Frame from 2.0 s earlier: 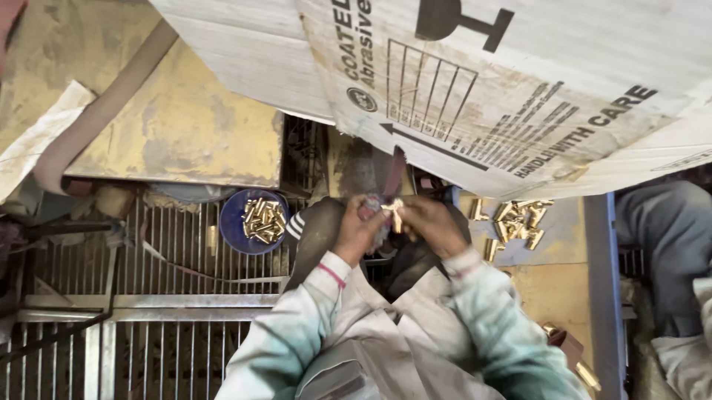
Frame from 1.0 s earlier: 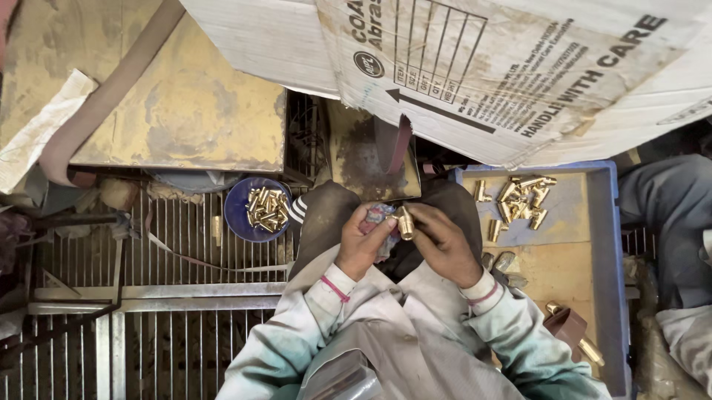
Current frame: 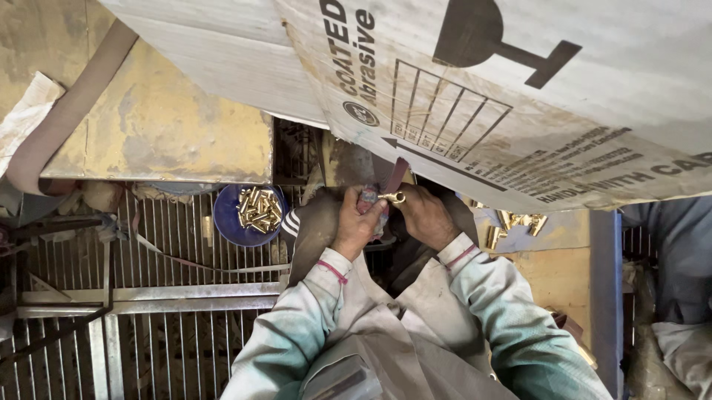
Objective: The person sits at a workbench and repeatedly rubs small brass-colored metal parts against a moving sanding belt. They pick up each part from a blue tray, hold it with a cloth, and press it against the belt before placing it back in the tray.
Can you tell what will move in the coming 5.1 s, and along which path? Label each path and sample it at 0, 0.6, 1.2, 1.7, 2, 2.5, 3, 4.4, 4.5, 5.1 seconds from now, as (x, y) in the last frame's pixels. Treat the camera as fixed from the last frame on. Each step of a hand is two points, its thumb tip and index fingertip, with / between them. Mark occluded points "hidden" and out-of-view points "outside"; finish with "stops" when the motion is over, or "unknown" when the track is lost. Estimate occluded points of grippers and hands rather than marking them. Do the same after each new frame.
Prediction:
crumpled blue and red cloth: (368, 200) (365, 196) (363, 202) (356, 248) (325, 275) (314, 263) (307, 230) (292, 237) (288, 237) (311, 261)
brass tee fitting: (394, 198) (386, 195) (387, 202) (384, 261) (330, 261) hidden hidden hidden hidden hidden
brass tee fitting: hidden hidden hidden hidden hidden hidden hidden (500, 228) (499, 233) (496, 246)
left hand: (384, 200)/(374, 189) (381, 196)/(371, 188) (380, 203)/(367, 189) (363, 261)/(360, 223) (326, 263)/(326, 248) (324, 266)/(319, 255) (320, 234)/(307, 220) (306, 238)/(289, 224) (303, 237)/(287, 224) (323, 267)/(320, 253)
right hand: (399, 204)/(396, 192) (392, 193)/(391, 177) (394, 191)/(382, 196) (392, 274)/(407, 265) (362, 284)/(361, 275) (396, 271)/(395, 260) (493, 239)/(507, 231) (483, 229)/(504, 221) (483, 234)/(501, 224) (504, 253)/(494, 235)

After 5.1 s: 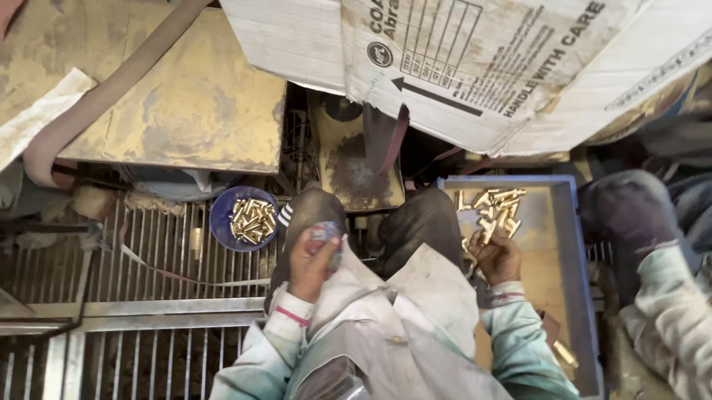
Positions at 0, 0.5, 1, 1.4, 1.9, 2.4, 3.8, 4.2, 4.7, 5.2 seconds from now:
crumpled blue and red cloth: (323, 236) (372, 237) (378, 214) (381, 191) (375, 187) (374, 184) (384, 197) (384, 223) (382, 210) (373, 186)
brass tee fitting: (488, 229) (399, 238) (404, 213) (403, 186) (398, 183) (395, 181) (409, 198) (408, 223) (410, 216) (399, 187)
left hand: (334, 241)/(330, 230) (388, 246)/(386, 231) (392, 222)/(386, 204) (393, 195)/(383, 186) (390, 186)/(382, 182) (388, 184)/(379, 177) (397, 211)/(379, 182) (399, 235)/(390, 209) (396, 214)/(390, 203) (388, 188)/(379, 180)
right hand: (496, 234)/(486, 219) (399, 251)/(401, 226) (408, 219)/(409, 202) (411, 192)/(410, 174) (403, 187)/(399, 178) (396, 187)/(399, 175) (413, 207)/(411, 187) (413, 236)/(408, 215) (419, 219)/(415, 197) (409, 190)/(403, 173)

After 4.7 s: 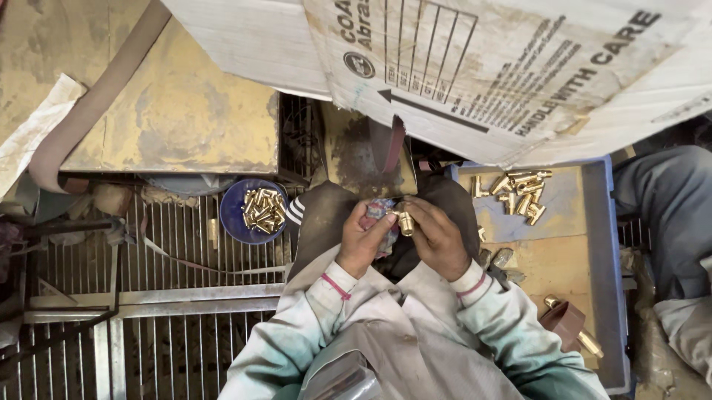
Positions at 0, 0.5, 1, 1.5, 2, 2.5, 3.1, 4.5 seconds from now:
crumpled blue and red cloth: (376, 213) (369, 186) (370, 185) (367, 183) (363, 181) (367, 195) (313, 259) (384, 243)
brass tee fitting: (404, 221) (395, 188) (395, 183) (388, 183) (385, 185) (397, 203) (322, 234) hidden
left hand: (390, 218)/(385, 205) (383, 189)/(376, 180) (385, 185)/(376, 174) (382, 182)/(373, 173) (377, 183)/(370, 177) (375, 205)/(364, 180) (314, 240)/(317, 237) (395, 248)/(393, 239)
right hand: (413, 224)/(408, 202) (405, 191)/(398, 175) (396, 189)/(395, 178) (392, 187)/(394, 173) (392, 172)/(386, 174) (410, 209)/(415, 196) (362, 259)/(360, 250) (502, 201)/(519, 187)

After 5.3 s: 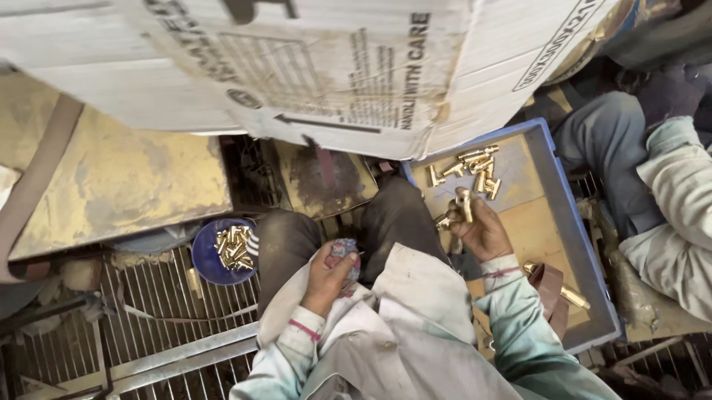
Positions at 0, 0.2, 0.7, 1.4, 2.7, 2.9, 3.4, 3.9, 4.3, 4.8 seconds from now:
crumpled blue and red cloth: (344, 253) (338, 260) (327, 262) (335, 219) (328, 207) (327, 206) (328, 214) (334, 234) (334, 217) (329, 208)
brass tee fitting: (465, 204) (404, 228) (353, 254) (351, 211) (347, 202) (348, 204) (350, 210) (356, 225) (354, 212) (348, 201)
left hand: (352, 256)/(351, 248) (346, 262)/(345, 252) (344, 266)/(338, 248) (343, 222)/(336, 212) (341, 204)/(332, 196) (341, 202)/(331, 196) (342, 211)/(332, 205) (351, 241)/(338, 220) (347, 222)/(336, 208) (343, 206)/(334, 198)
right hand: (479, 204)/(460, 196) (412, 228)/(401, 212) (356, 267)/(351, 241) (360, 213)/(353, 200) (349, 202)/(345, 190) (351, 197)/(347, 198) (351, 198)/(348, 211) (363, 233)/(359, 214) (360, 219)/(353, 199) (353, 204)/(350, 190)

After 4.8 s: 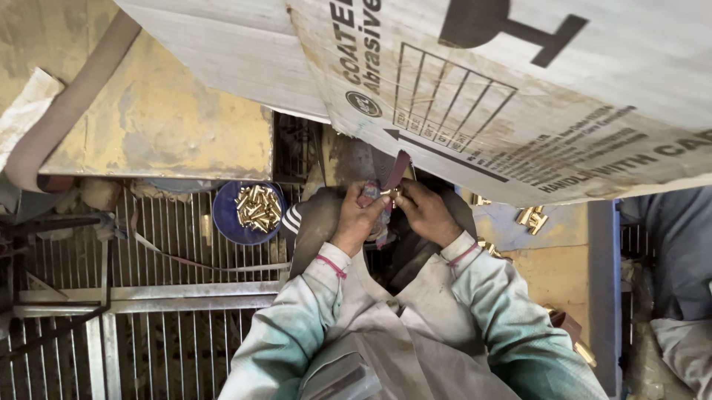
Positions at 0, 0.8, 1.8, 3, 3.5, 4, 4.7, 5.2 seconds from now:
crumpled blue and red cloth: (369, 197) (376, 237) (367, 203) (364, 196) (362, 195) (363, 220) (304, 272) (379, 273)
brass tee fitting: (392, 194) (400, 245) (394, 207) (385, 194) (386, 196) (395, 238) hidden hidden
left hand: (386, 199)/(377, 187) (392, 250)/(386, 223) (382, 207)/(377, 195) (380, 199)/(370, 189) (377, 197)/(369, 187) (364, 233)/(358, 202) (291, 261)/(296, 252) (391, 285)/(390, 267)
right hand: (397, 199)/(397, 183) (410, 246)/(400, 231) (405, 214)/(399, 199) (392, 195)/(391, 181) (394, 186)/(388, 192) (407, 246)/(420, 229) (375, 283)/(370, 267) (475, 247)/(478, 237)

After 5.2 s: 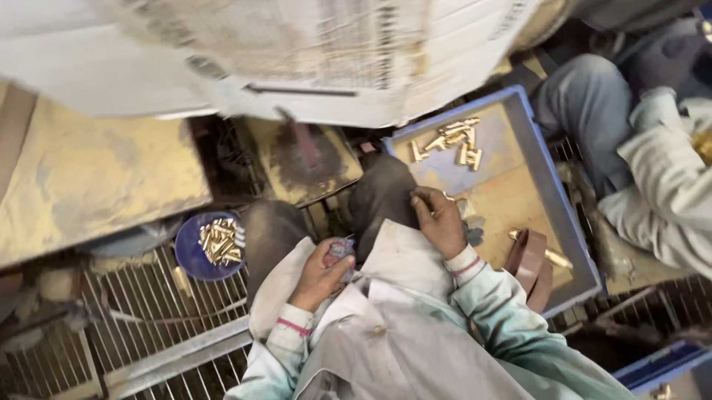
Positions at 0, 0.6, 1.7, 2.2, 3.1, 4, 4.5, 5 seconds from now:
crumpled blue and red cloth: (339, 252) (343, 242) (323, 245) (319, 237) (314, 194) (308, 194) (308, 194) (314, 202)
brass tee fitting: hidden hidden (364, 218) (342, 231) (333, 185) (326, 187) (329, 191) (337, 199)
left hand: (352, 259)/(349, 244) (352, 244)/(350, 236) (329, 249)/(326, 236) (333, 243)/(322, 226) (326, 191)/(317, 184) (320, 190)/(313, 183) (320, 190)/(313, 183) (331, 205)/(311, 190)
right hand: (415, 201)/(416, 192) (456, 179)/(463, 152) (372, 230)/(363, 219) (344, 235)/(336, 217) (342, 185)/(335, 174) (330, 189)/(328, 178) (329, 179)/(328, 186) (343, 203)/(336, 193)

